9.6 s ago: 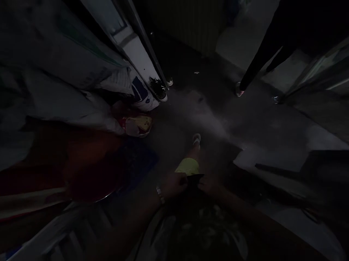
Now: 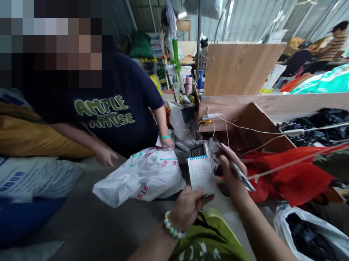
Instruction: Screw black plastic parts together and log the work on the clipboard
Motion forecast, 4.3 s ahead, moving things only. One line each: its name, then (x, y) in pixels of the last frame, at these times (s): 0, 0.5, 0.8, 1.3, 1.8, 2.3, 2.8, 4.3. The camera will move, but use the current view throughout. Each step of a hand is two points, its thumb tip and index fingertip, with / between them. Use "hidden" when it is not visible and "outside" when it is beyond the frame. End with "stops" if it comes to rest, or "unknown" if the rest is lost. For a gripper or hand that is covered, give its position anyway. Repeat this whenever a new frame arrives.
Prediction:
pen tied to a string: (238, 171) (242, 203) (240, 201) (243, 197) (241, 191) (238, 190) (238, 188) (237, 181)
left hand: (206, 189)/(208, 177) (214, 189)/(215, 186) (218, 190)/(219, 188) (221, 189)/(221, 184) (221, 185)/(222, 178) (218, 183)/(219, 176) (216, 183)/(216, 174) (215, 181)/(216, 172)
right hand: (219, 162)/(217, 151) (217, 192)/(216, 191) (215, 192)/(214, 192) (218, 191)/(217, 192) (218, 186)/(216, 186) (216, 185)/(214, 185) (216, 182)/(214, 183) (217, 176)/(216, 177)

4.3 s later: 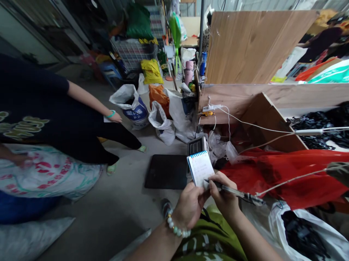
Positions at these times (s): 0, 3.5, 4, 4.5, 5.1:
small notepad with blue spiral: (201, 170) (48, 185) (83, 171) (77, 174) hidden
pen tied to a string: (233, 191) hidden (229, 176) (226, 173) (240, 187)
small notepad with multicolored spiral: hidden hidden hidden (133, 127) (107, 143)
left hand: (207, 188)/(210, 178) (70, 189)/(75, 193) (88, 178)/(91, 178) (76, 182)/(81, 182) (106, 144)/(111, 146)

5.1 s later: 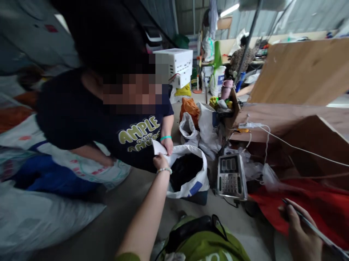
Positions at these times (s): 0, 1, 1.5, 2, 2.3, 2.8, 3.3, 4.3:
pen tied to a string: (312, 228) (289, 209) (303, 228) (314, 246) (312, 242) (311, 241) (311, 242) (308, 237)
small notepad with multicolored spiral: (160, 149) (232, 203) (249, 199) (260, 197) stops
left hand: (161, 149)/(162, 152) (224, 187)/(225, 169) (254, 202)/(253, 190) (274, 214)/(273, 205) (275, 214)/(274, 205) (275, 214)/(276, 204) (279, 217)/(278, 205) (276, 214)/(276, 204)
right hand: (287, 206)/(287, 201) (253, 198)/(253, 183) (283, 201)/(282, 187) (273, 218)/(273, 219) (272, 216)/(272, 217) (272, 217)/(273, 218) (272, 217)/(273, 219) (276, 214)/(275, 218)

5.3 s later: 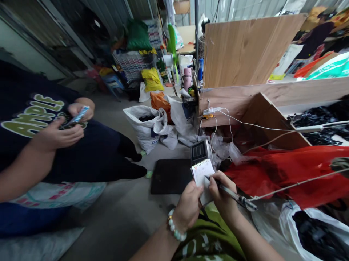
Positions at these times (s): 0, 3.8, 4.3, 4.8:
white and blue sack of black parts: (145, 127) outside outside outside
left hand: (209, 184)/(211, 175) outside outside outside

